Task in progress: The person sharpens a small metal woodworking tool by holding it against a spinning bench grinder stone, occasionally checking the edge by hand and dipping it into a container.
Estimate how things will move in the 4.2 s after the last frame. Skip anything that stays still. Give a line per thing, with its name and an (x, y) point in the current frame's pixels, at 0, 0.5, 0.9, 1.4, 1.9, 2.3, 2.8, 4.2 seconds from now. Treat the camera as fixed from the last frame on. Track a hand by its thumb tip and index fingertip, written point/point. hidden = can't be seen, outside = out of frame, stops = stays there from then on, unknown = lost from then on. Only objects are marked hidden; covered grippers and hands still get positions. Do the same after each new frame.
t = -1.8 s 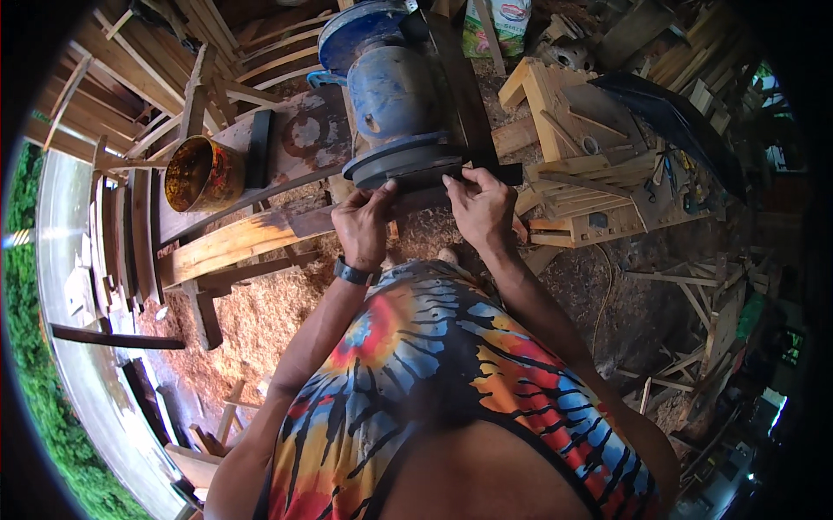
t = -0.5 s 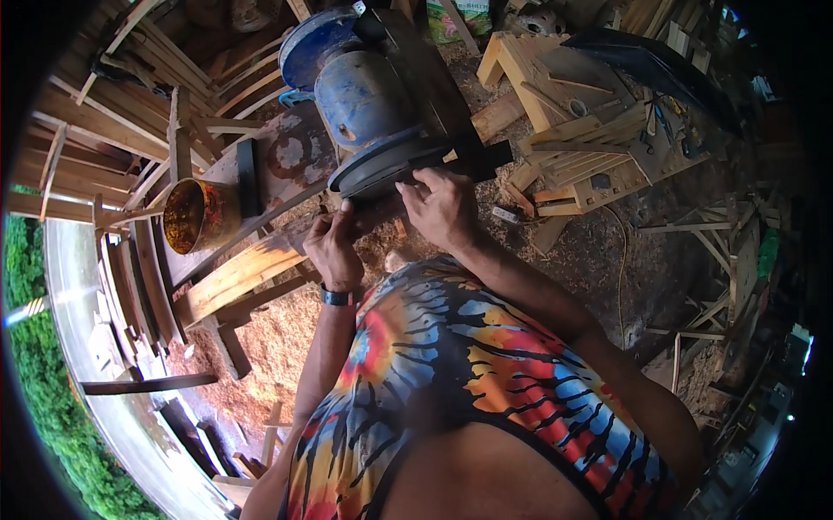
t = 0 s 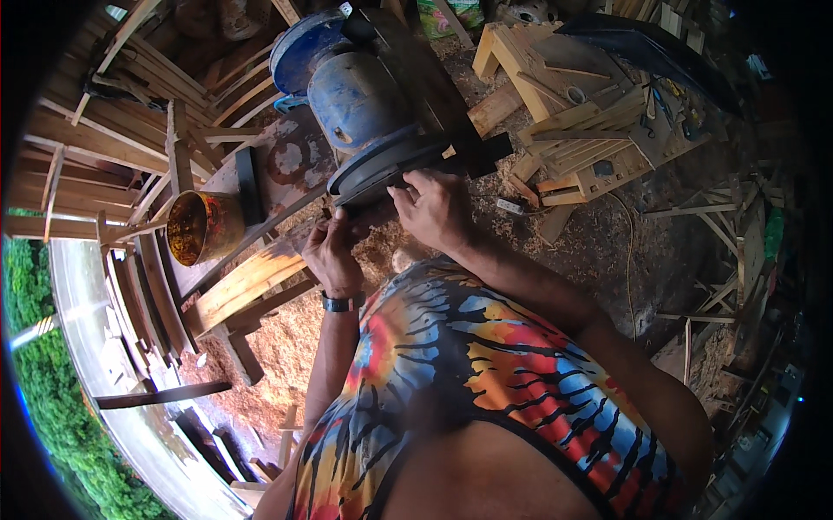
metal planer blade sharpening jig: (368, 190) (357, 195) (349, 219) (370, 256) (386, 259) (390, 256) (388, 258) (292, 311)
left hand: (335, 209)/(345, 222) (325, 215)/(335, 219) (324, 238)/(326, 242) (351, 281)/(340, 280) (368, 286)/(357, 282) (373, 282)/(361, 279) (367, 282)/(346, 260) (303, 349)/(277, 270)
right hand: (394, 189)/(408, 189) (383, 195)/(398, 194) (374, 221)/(385, 210) (404, 244)/(403, 231) (419, 249)/(419, 235) (425, 245)/(425, 232) (422, 249)/(423, 239) (325, 328)/(315, 326)

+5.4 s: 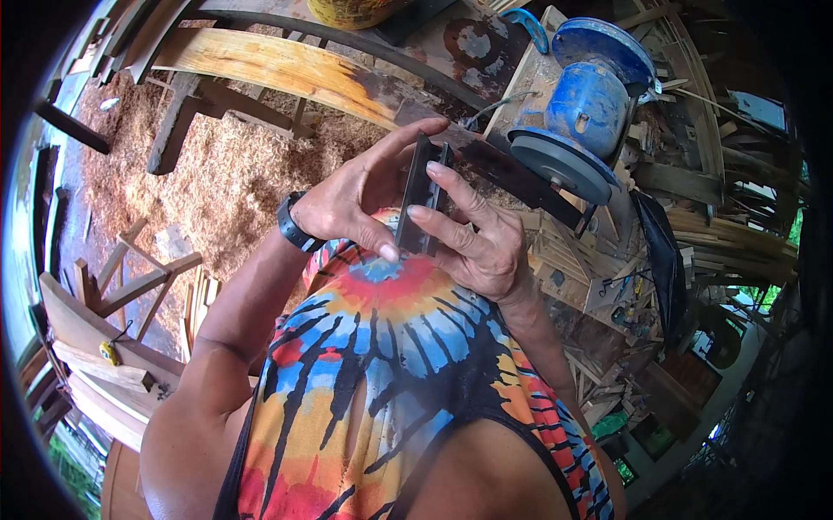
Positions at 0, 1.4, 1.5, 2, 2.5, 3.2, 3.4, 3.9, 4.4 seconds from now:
metal planer blade sharpening jig: (422, 198) (429, 195) (430, 195) (429, 209) (425, 215) (425, 218) (425, 212) (419, 208) (414, 193)
left hand: (395, 265)/(441, 120) (405, 282)/(442, 119) (404, 284)/(443, 121) (396, 287)/(447, 138) (390, 288)/(447, 144) (387, 287)/(450, 147) (387, 282)/(450, 147) (385, 269)/(446, 143) (385, 247)/(442, 135)
right hand: (419, 250)/(411, 211) (422, 239)/(431, 204) (421, 240)/(432, 203) (427, 228)/(438, 181) (431, 222)/(451, 164) (432, 219)/(463, 159) (436, 219)/(468, 167) (441, 220)/(431, 190) (428, 226)/(431, 184)

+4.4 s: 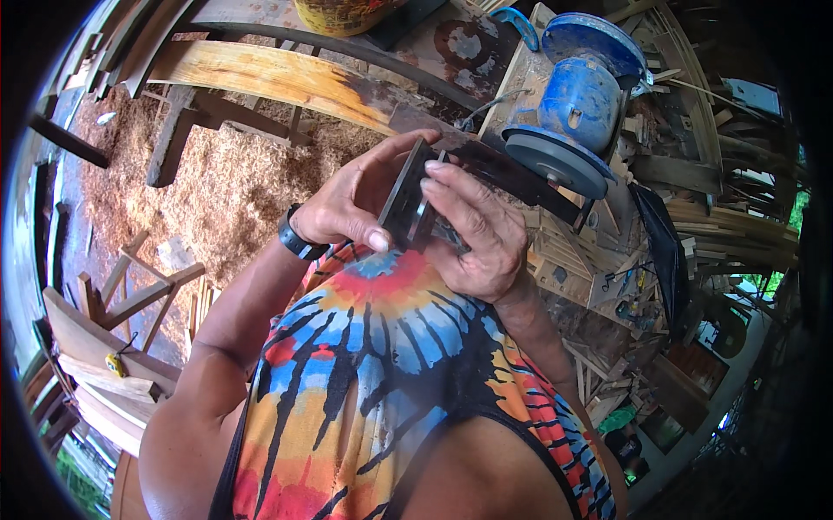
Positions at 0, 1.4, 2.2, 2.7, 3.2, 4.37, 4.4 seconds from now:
left hand: (384, 250)/(437, 137) (391, 240)/(433, 127) (393, 252)/(442, 132) (393, 255)/(443, 132) (383, 264)/(438, 134) outside outside
right hand: (426, 227)/(428, 186) (409, 253)/(434, 186) (413, 256)/(458, 155) (414, 261)/(466, 151) (405, 266)/(462, 144) (457, 233)/(504, 175) (459, 232)/(505, 177)

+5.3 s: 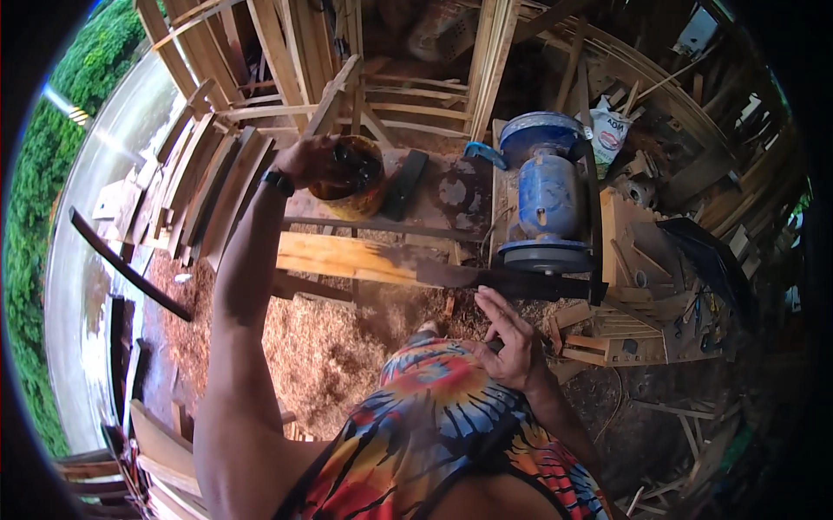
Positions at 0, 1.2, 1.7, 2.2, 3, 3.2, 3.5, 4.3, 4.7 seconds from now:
metal planer blade sharpening jig: (346, 160) (324, 156) (338, 159) (332, 147) (335, 290) (329, 308) (324, 316) (321, 322) (327, 331)
left hand: (324, 136)/(347, 141) (329, 185)/(323, 128) (333, 167)/(348, 119) (330, 163)/(337, 112) (299, 324)/(346, 244) (292, 346)/(341, 266) (288, 355)/(335, 273) (297, 346)/(339, 284) (311, 340)/(343, 283)
right hand: (466, 344)/(479, 296) (464, 348)/(470, 301) (462, 348)/(468, 303) (460, 350)/(465, 305) (359, 298)/(339, 234) (352, 311)/(328, 252) (350, 316)/(320, 266) (350, 311)/(312, 287) (344, 334)/(302, 307)

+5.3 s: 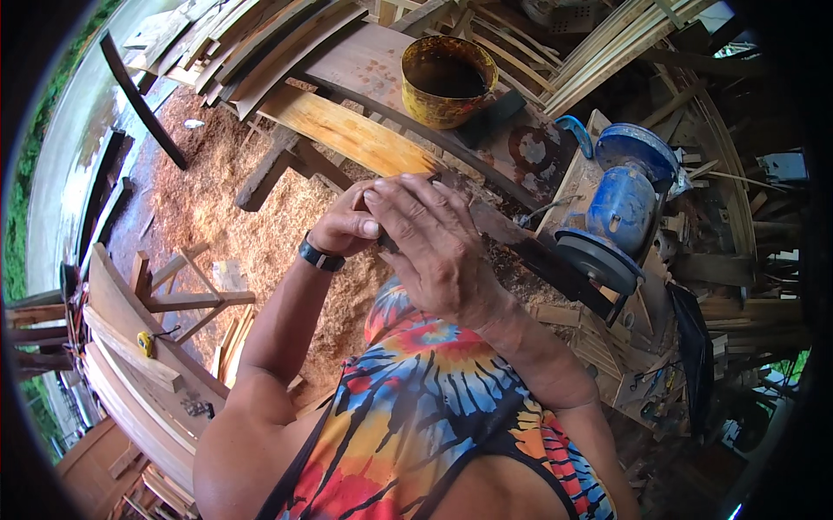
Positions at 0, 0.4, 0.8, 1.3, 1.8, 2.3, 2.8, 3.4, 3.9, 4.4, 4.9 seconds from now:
metal planer blade sharpening jig: (388, 235) (402, 242) (449, 244) (556, 307) (577, 327) (589, 311) (584, 285) (588, 274) (590, 272) stops
left hand: (370, 231)/(420, 183) (383, 232)/(434, 191) (433, 260)/(459, 198) (550, 315)/(529, 272) (565, 328)/(554, 307) (576, 313)/(569, 295) (570, 279)/(561, 267) (576, 268)/(565, 263) (577, 262)/(566, 257) stops
right hand: (393, 248)/(378, 194) (402, 256)/(392, 205) (449, 277)/(461, 236) (564, 334)/(583, 314) (589, 350)/(601, 332) (598, 327)/(613, 323) (590, 301)/(598, 304) (592, 291)/(600, 295) stops

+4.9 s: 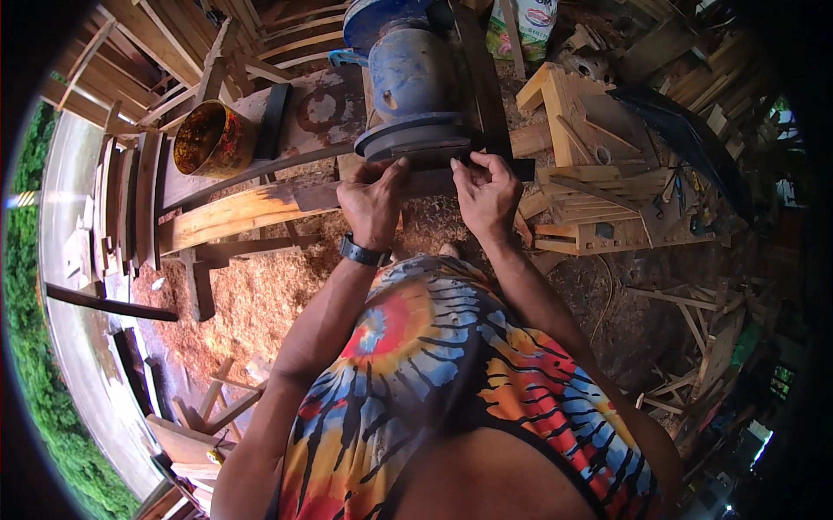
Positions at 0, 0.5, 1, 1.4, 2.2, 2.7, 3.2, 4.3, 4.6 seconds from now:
metal planer blade sharpening jig: (431, 152) (432, 153) (440, 152) (442, 152) (432, 157) (422, 157) (413, 160) (401, 161) (403, 159)
left hand: (402, 162)/(394, 164) (404, 161)/(398, 165) (407, 160)/(404, 165) (409, 157)/(405, 165) (397, 162)/(395, 167) (386, 163)/(384, 170) (376, 164)/(374, 173) (363, 168)/(363, 172) (364, 167)/(365, 173)
right hand: (455, 163)/(471, 159) (456, 163)/(471, 159) (462, 163)/(476, 159) (465, 163)/(478, 159) (456, 165)/(468, 164) (446, 165)/(463, 164) (436, 167)/(453, 164) (422, 170)/(440, 166) (426, 169)/(443, 166)

